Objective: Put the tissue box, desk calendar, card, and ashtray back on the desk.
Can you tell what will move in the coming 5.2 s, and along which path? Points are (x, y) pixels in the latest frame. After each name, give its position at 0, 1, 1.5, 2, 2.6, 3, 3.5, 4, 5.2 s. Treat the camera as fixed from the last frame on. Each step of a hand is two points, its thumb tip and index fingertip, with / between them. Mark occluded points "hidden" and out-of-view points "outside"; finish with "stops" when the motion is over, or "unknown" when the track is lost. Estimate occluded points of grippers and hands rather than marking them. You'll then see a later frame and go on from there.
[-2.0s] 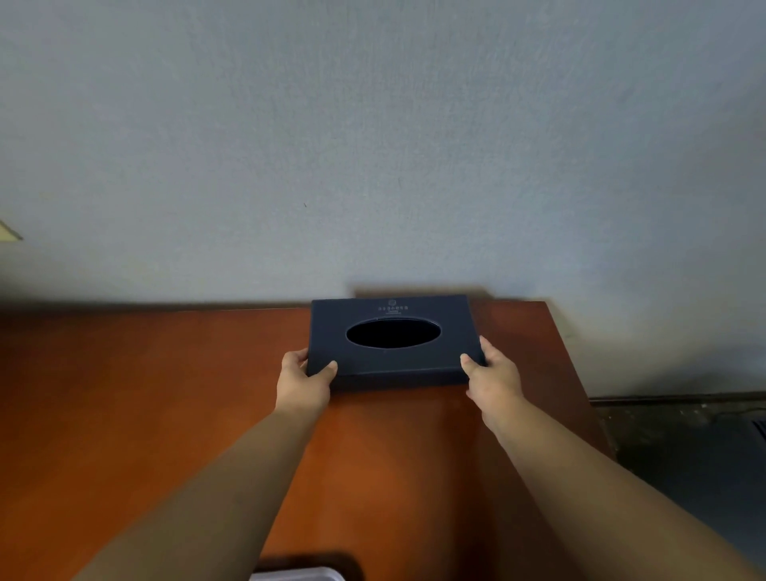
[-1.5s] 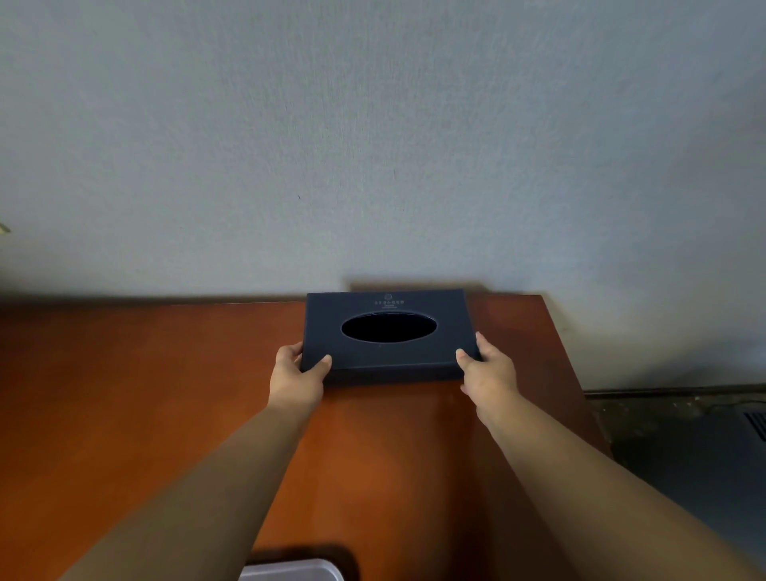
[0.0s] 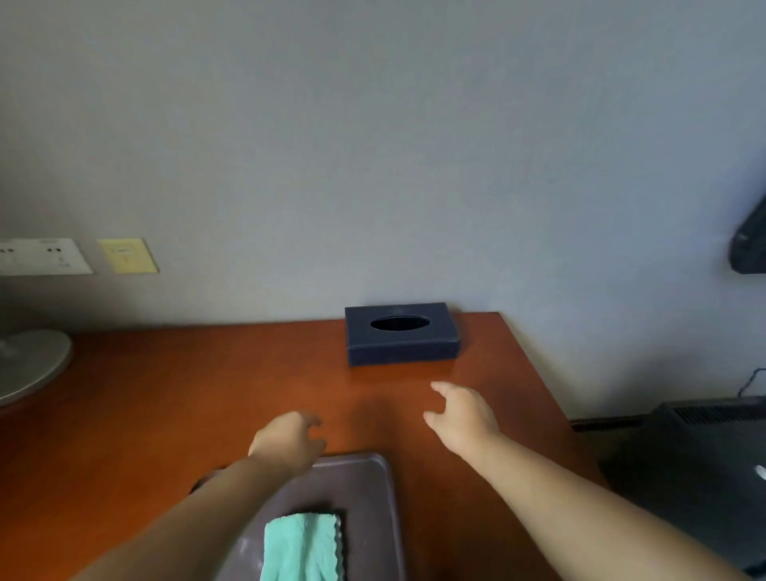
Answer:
left hand: (322, 431)/(319, 411) outside unknown
right hand: (425, 404)/(434, 371) outside unknown

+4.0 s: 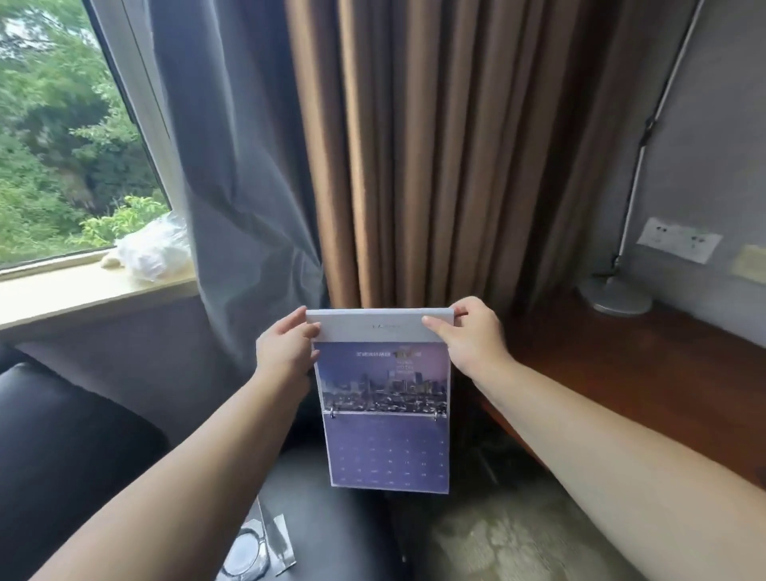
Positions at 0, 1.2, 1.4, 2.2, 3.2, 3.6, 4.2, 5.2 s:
purple desk calendar: (384, 403) outside outside outside outside outside stops
left hand: (315, 329)/(306, 308) outside outside outside outside outside outside (394, 453)/(390, 435)
right hand: (423, 313)/(445, 314) outside outside outside outside outside outside (503, 422)/(487, 388)

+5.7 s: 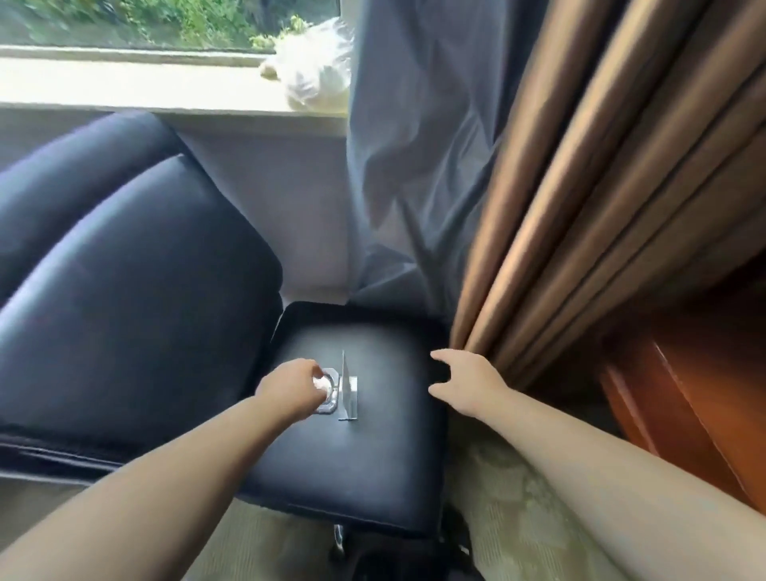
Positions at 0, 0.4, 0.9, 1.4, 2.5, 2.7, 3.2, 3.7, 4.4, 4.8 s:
blue card in acrylic stand: (347, 389) (347, 389) (346, 379) (372, 353) outside outside outside outside outside outside
left hand: (319, 384)/(323, 369) (326, 388)/(322, 388) (340, 389)/(339, 389) (355, 331)/(354, 337) outside outside outside outside outside outside
right hand: (433, 384)/(430, 348) (368, 366)/(360, 342) (381, 360)/(373, 344) (386, 334)/(390, 331) outside outside outside outside outside outside

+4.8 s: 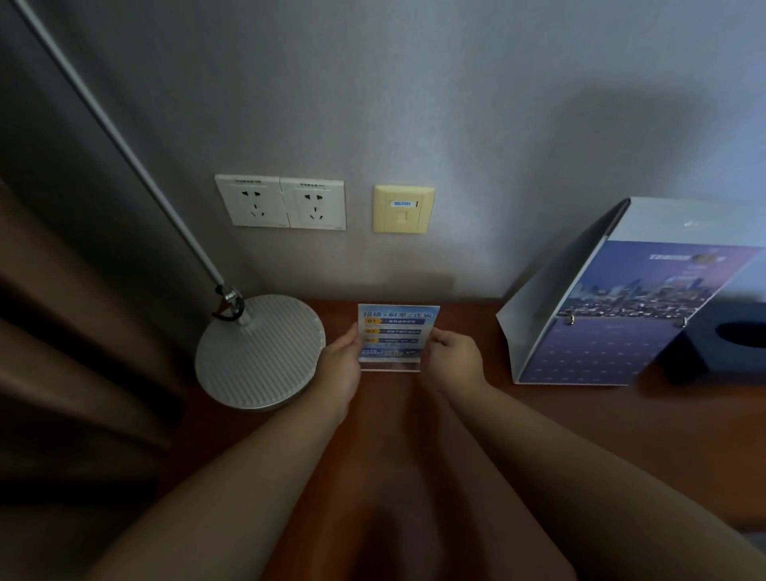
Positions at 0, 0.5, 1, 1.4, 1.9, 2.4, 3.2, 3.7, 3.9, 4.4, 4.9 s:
left hand: (364, 334)/(361, 322) (369, 372)/(352, 353) (360, 393)/(340, 368) (376, 444)/(377, 435) outside outside unknown
right hand: (433, 340)/(421, 328) (421, 387)/(422, 356) (440, 393)/(442, 365) (448, 435)/(454, 410) (471, 575)/(442, 497) outside unknown

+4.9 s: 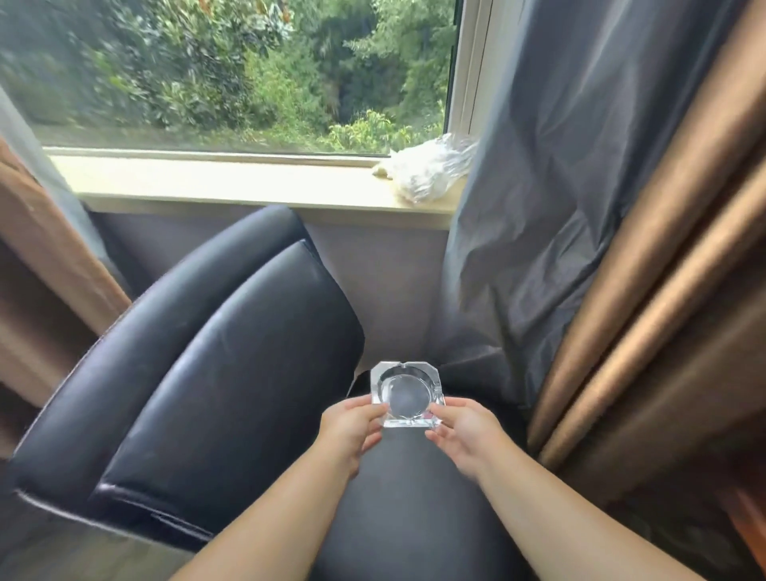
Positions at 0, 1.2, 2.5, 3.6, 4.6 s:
clear glass ashtray: (407, 394) outside hidden hidden hidden
left hand: (389, 412)/(388, 401) outside unknown
right hand: (425, 411)/(426, 403) outside unknown

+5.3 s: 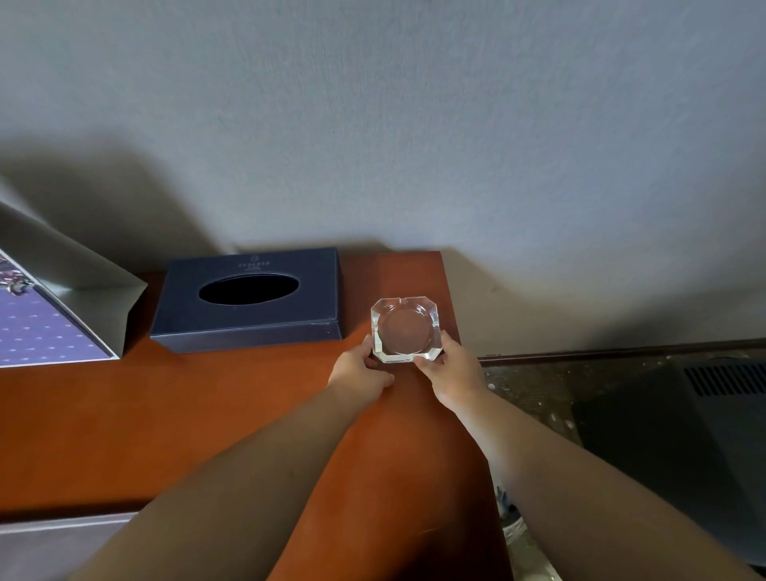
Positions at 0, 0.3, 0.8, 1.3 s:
left hand: (389, 376)/(384, 331) (390, 376)/(385, 332) (391, 376)/(376, 330) (390, 378)/(367, 331)

